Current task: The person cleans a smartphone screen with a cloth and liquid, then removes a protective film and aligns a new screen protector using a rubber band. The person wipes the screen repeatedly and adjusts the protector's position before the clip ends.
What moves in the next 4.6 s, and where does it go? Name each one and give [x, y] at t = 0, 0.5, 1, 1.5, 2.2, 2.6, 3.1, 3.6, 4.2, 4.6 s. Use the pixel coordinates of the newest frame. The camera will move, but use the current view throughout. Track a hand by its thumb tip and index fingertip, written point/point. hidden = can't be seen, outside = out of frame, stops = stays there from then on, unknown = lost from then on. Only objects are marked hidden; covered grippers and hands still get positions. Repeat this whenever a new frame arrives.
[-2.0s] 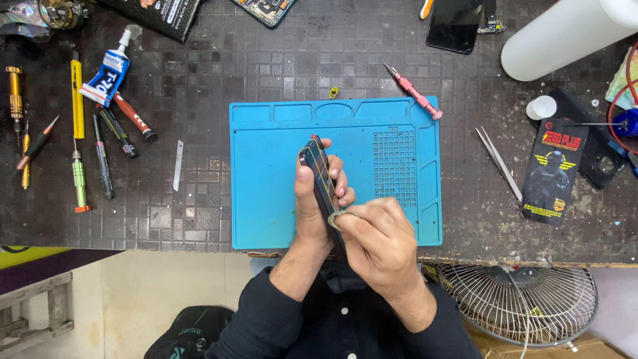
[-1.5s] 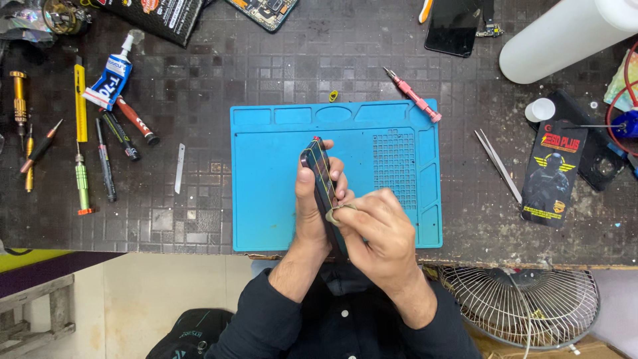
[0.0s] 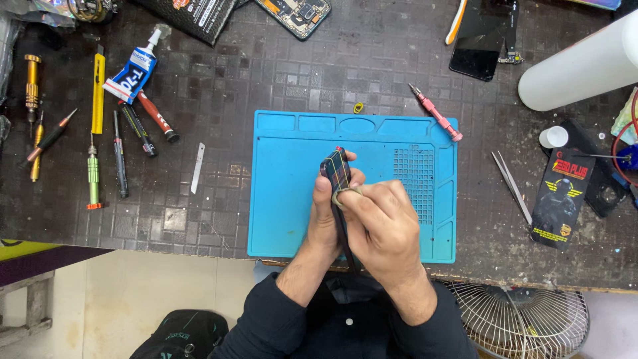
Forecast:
black smartphone with yellow rubber band: [337, 191] [340, 196] [340, 200] [344, 203] [351, 210] [357, 203] [369, 214] [373, 190] [360, 199] [360, 199]
olive green cleaning cloth: [340, 196] [343, 192] [345, 194] [349, 198] [405, 243] [425, 254] [469, 239] [474, 229] stops
large white plastic bottle: [583, 64] [583, 64] [583, 64] [583, 64] [583, 64] [583, 64] [583, 64] [583, 64] [592, 80] [576, 139]
left hand: [317, 183]/[351, 158] [320, 184]/[353, 157] [320, 183]/[352, 155] [320, 185]/[353, 158] [317, 177]/[357, 155] [317, 157]/[357, 144] [353, 163]/[330, 150] [366, 178]/[329, 147] [377, 192]/[329, 154] [386, 195]/[345, 156]
right hand: [342, 202]/[344, 193] [346, 196]/[348, 189] [347, 195]/[349, 188] [347, 194]/[350, 188] [400, 231]/[402, 223] [421, 222]/[410, 216] [422, 213]/[424, 204] [571, 110]/outside [557, 99]/outside [522, 156]/[517, 146]

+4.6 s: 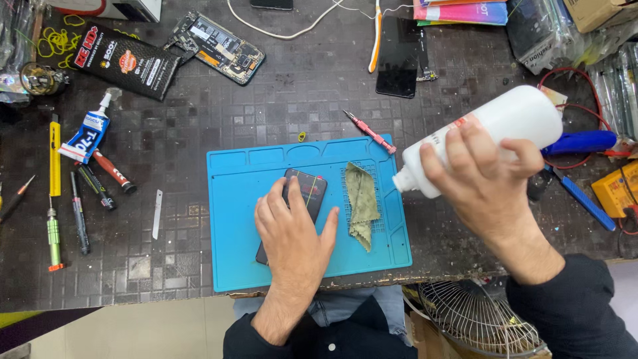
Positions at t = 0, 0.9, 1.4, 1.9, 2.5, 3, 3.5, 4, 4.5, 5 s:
large white plastic bottle: [483, 138] [452, 150] [434, 145] [431, 145] [432, 152] [432, 156] [432, 155] [438, 151] [490, 75] [489, 78]
left hand: [335, 210]/[290, 180] [347, 204]/[342, 178] [399, 190]/[416, 139] [411, 198]/[408, 129] [417, 210]/[406, 131] [417, 208]/[406, 136] [419, 202]/[408, 138] [428, 195]/[410, 132] [325, 198]/[308, 173] [331, 222]/[298, 193]
right hand: [440, 158]/[428, 149] [408, 194]/[399, 197] [391, 193]/[378, 195] [410, 209]/[450, 145] [398, 200]/[423, 156] [400, 196]/[421, 157] [405, 189]/[423, 159] [420, 189]/[427, 153] [522, 72]/[455, 65] [478, 102]/[446, 103]

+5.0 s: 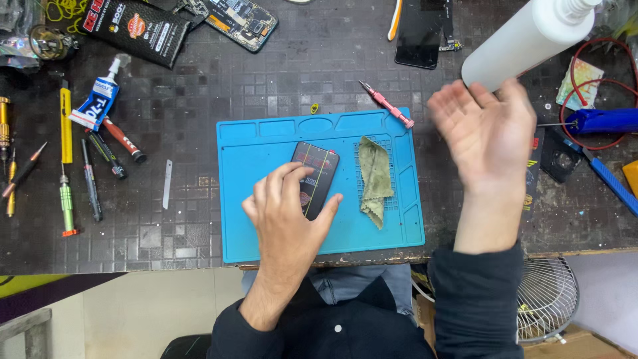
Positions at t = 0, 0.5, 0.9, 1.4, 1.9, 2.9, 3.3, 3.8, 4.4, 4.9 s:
black smartphone with yellow rubber band: [312, 182] [308, 188] [301, 195] [323, 173] [333, 178] [328, 177] [325, 176] [320, 173] [327, 179] [328, 180]
olive green cleaning cloth: [375, 179] [377, 192] [401, 191] [396, 179] [366, 192] [355, 175] [348, 206] [346, 200] [353, 142] [356, 135]
left hand: [338, 202]/[305, 170] [327, 209]/[281, 170] [324, 205]/[301, 178] [339, 181]/[337, 153] [350, 188]/[341, 155] [339, 174]/[329, 152] [336, 171]/[326, 148] [331, 167]/[321, 145] [337, 176]/[329, 145] [342, 178]/[332, 147]
right hand: [506, 75]/[470, 77] [388, 191]/[381, 181] [413, 209]/[431, 199] [399, 180]/[408, 184] [366, 186]/[374, 191] [355, 185]/[357, 174] [349, 213]/[348, 204] [350, 212]/[347, 200] [354, 157]/[352, 149] [358, 148]/[357, 140]

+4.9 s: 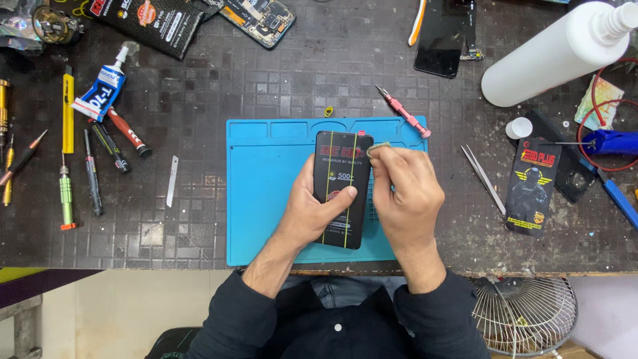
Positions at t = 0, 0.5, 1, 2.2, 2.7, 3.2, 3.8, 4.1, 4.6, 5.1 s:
olive green cleaning cloth: [377, 149] [371, 187] [369, 196] [410, 238] [414, 233] [394, 204] [382, 157] [381, 175] [367, 214] [362, 261]
left hand: [355, 189]/[346, 155] [353, 189]/[346, 157] [354, 191]/[345, 156] [336, 181]/[336, 154] [338, 185]/[338, 154] [348, 191]/[346, 156] [357, 195]/[349, 156] [358, 195]/[350, 157] [350, 187]/[340, 153] [348, 185]/[338, 153]
right hand: [376, 160]/[376, 152] [371, 195]/[372, 187] [369, 203]/[368, 193] [417, 239]/[415, 232] [422, 228]/[418, 221] [384, 205]/[389, 197] [382, 168]/[382, 158] [379, 183]/[381, 173] [366, 224]/[367, 214] [361, 267]/[364, 260]

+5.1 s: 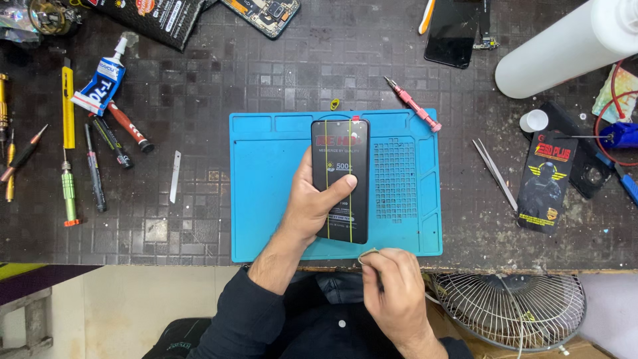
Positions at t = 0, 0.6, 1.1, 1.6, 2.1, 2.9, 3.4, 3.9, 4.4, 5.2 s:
black smartphone with yellow rubber band: [340, 182] [334, 177] [331, 175] [318, 170] [318, 170] [319, 170] [324, 173] [322, 172] [318, 170] [315, 168]
olive green cleaning cloth: [367, 256] [378, 255] [378, 255] [379, 250] [368, 218] [364, 219] [385, 219] [372, 221] [355, 230] [345, 225]
left hand: [353, 179]/[342, 145] [341, 171]/[337, 143] [335, 170]/[334, 143] [310, 165]/[337, 140] [299, 145]/[339, 136] [314, 154]/[341, 141] [319, 157]/[346, 145] [316, 154]/[344, 143] [305, 149]/[340, 139] [305, 150]/[337, 138]
right hand: [365, 263]/[368, 256] [372, 259]/[377, 253] [372, 257]/[376, 251] [368, 245]/[375, 238] [360, 224]/[365, 216] [358, 224]/[362, 218] [373, 217]/[377, 213] [365, 223]/[373, 217] [345, 228]/[353, 224] [336, 229]/[341, 227]

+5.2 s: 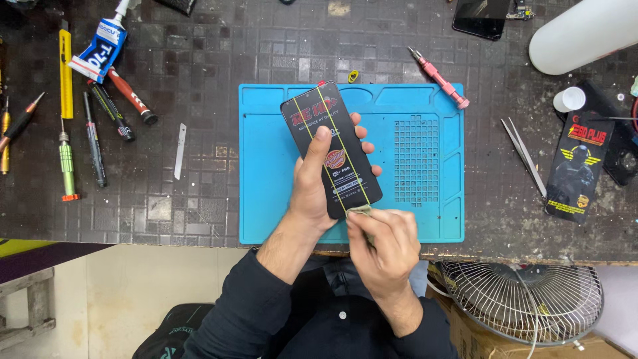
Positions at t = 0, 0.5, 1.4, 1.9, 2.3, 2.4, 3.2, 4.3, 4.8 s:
black smartphone with yellow rubber band: [331, 151] [332, 152] [334, 154] [335, 153] [337, 154] [337, 153] [340, 157] [340, 152] [352, 173]
olive green cleaning cloth: [361, 212] [372, 215] [383, 223] [397, 235] [375, 218] [373, 218] [347, 222] [336, 176] [355, 236]
left hand: [322, 130]/[355, 118] [322, 128]/[357, 119] [321, 131]/[356, 120] [323, 129]/[358, 118] [288, 129]/[363, 116] [289, 128]/[363, 115] [295, 135]/[366, 124] [303, 141]/[367, 131] [306, 159]/[386, 139]
right hand: [350, 215]/[356, 214] [360, 212]/[367, 212] [370, 215]/[376, 216] [379, 225]/[389, 227] [362, 219]/[369, 217] [361, 220]/[367, 218] [342, 227]/[345, 222] [333, 189]/[333, 180] [348, 244]/[351, 237]

